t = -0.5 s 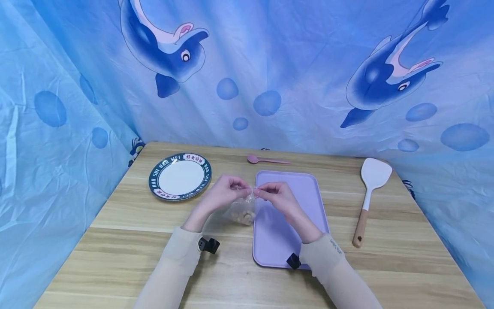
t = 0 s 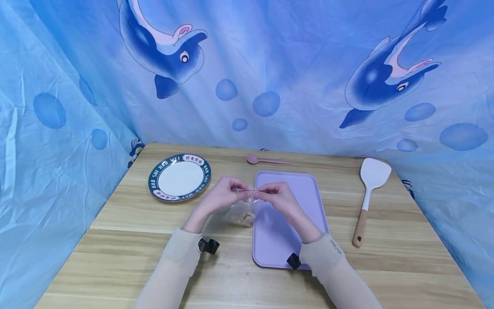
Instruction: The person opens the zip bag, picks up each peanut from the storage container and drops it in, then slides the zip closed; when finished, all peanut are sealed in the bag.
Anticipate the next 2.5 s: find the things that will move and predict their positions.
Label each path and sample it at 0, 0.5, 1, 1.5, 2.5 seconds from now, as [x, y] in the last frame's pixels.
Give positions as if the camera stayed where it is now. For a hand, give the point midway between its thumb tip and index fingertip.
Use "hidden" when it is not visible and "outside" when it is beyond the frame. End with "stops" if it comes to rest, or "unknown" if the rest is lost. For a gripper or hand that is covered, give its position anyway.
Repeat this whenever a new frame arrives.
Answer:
left hand: [247, 196] [247, 195] [240, 195] [232, 192] [225, 190]

